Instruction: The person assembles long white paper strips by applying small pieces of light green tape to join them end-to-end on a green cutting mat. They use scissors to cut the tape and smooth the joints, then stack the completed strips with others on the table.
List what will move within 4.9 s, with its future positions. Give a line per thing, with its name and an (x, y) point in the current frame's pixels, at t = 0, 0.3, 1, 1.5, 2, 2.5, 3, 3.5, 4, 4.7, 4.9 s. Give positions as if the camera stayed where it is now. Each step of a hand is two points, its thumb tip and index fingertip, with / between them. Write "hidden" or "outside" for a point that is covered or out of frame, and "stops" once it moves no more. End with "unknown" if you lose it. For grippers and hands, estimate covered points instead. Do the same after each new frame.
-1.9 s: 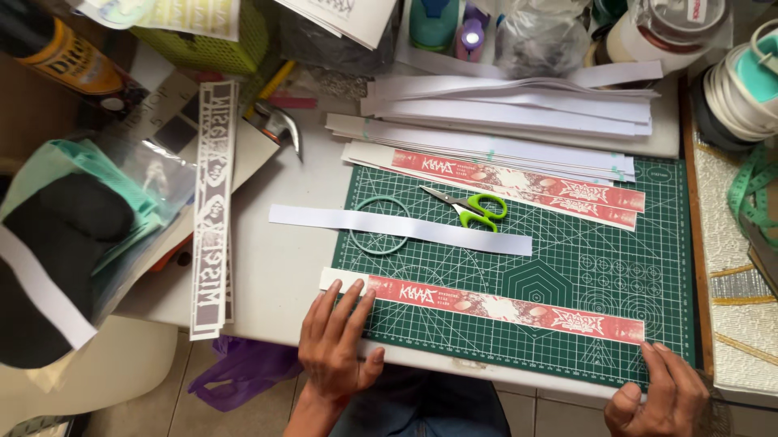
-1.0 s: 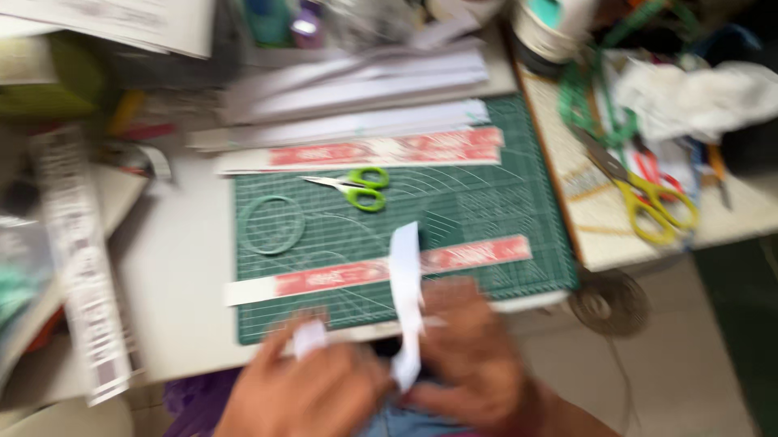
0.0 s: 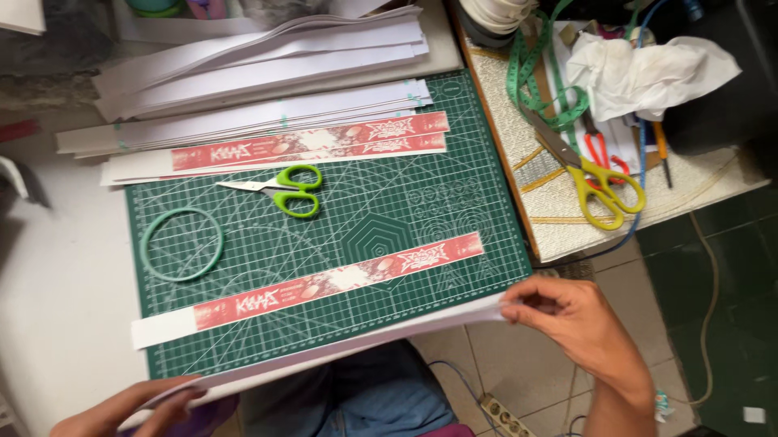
plain white paper strip: (334, 348) (338, 311) (335, 293) (336, 299) (336, 301) (333, 305) (336, 299) (378, 285) stops
left hand: (184, 393)/(189, 383) (167, 366)/(172, 356) (174, 343)/(166, 339) (174, 355)/(166, 356) (171, 358)/(161, 354) (178, 350)/(171, 345) (179, 349)/(173, 345) (190, 328)/(178, 310) (196, 327)/(184, 310) (199, 326)/(183, 312) (199, 329)/(187, 320)
right hand: (511, 312)/(503, 303) (503, 262)/(501, 244) (491, 249)/(500, 235) (488, 251)/(499, 237) (486, 253)/(500, 236) (487, 254)/(492, 244) (490, 263)/(490, 248) (518, 259)/(511, 257) (523, 257)/(518, 255) (522, 261)/(518, 257) (517, 260)/(515, 255)

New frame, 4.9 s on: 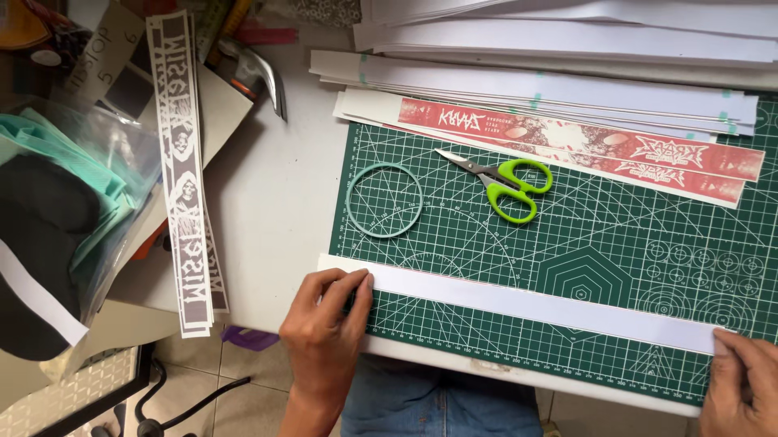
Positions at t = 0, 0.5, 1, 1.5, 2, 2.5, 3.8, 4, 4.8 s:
plain white paper strip: (537, 306) (541, 310) (542, 309) (544, 310) (543, 309) (494, 309) (544, 305) (544, 304) (536, 304)
left hand: (366, 280)/(360, 268) (380, 294)/(359, 275) (390, 298)/(368, 279) (390, 300)/(369, 281) (386, 298)/(366, 282) (358, 301)/(344, 271) (390, 296)/(366, 276) (392, 295)/(366, 274) (386, 297)/(365, 277)
right hand: (719, 352)/(717, 345) (723, 384)/(733, 365) (714, 383)/(721, 355) (715, 384)/(723, 358) (717, 385)/(725, 357) (723, 384)/(717, 350) (716, 381)/(718, 353) (718, 377)/(720, 352) (726, 373)/(719, 344)

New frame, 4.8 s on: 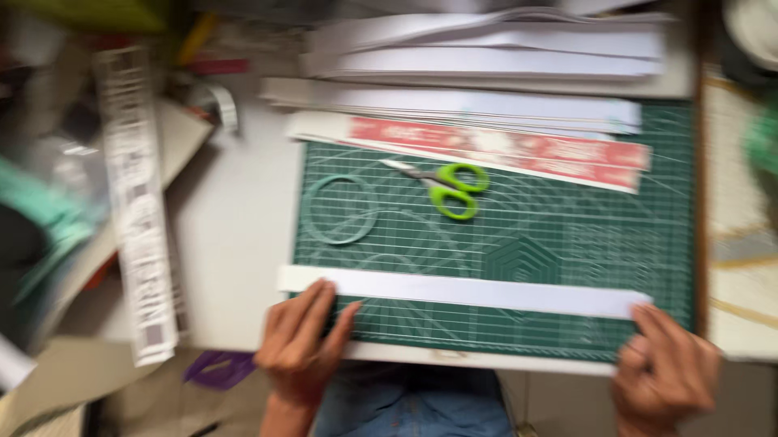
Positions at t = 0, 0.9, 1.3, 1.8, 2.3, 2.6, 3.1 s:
plain white paper strip: (484, 294) (459, 291) (482, 294) (479, 293) (478, 292) (481, 291) (464, 294)
left hand: (348, 301)/(327, 283) (336, 309)/(317, 283) (358, 308)/(337, 288) (493, 401)/(474, 301) (494, 410)/(474, 301) (487, 420)/(473, 308) (474, 368)/(461, 316)
right hand: (646, 338)/(639, 315) (643, 332)/(648, 308) (645, 332)/(645, 309) (642, 331)/(641, 309) (646, 327)/(642, 312) (649, 331)/(647, 310) (610, 304)/(617, 281)

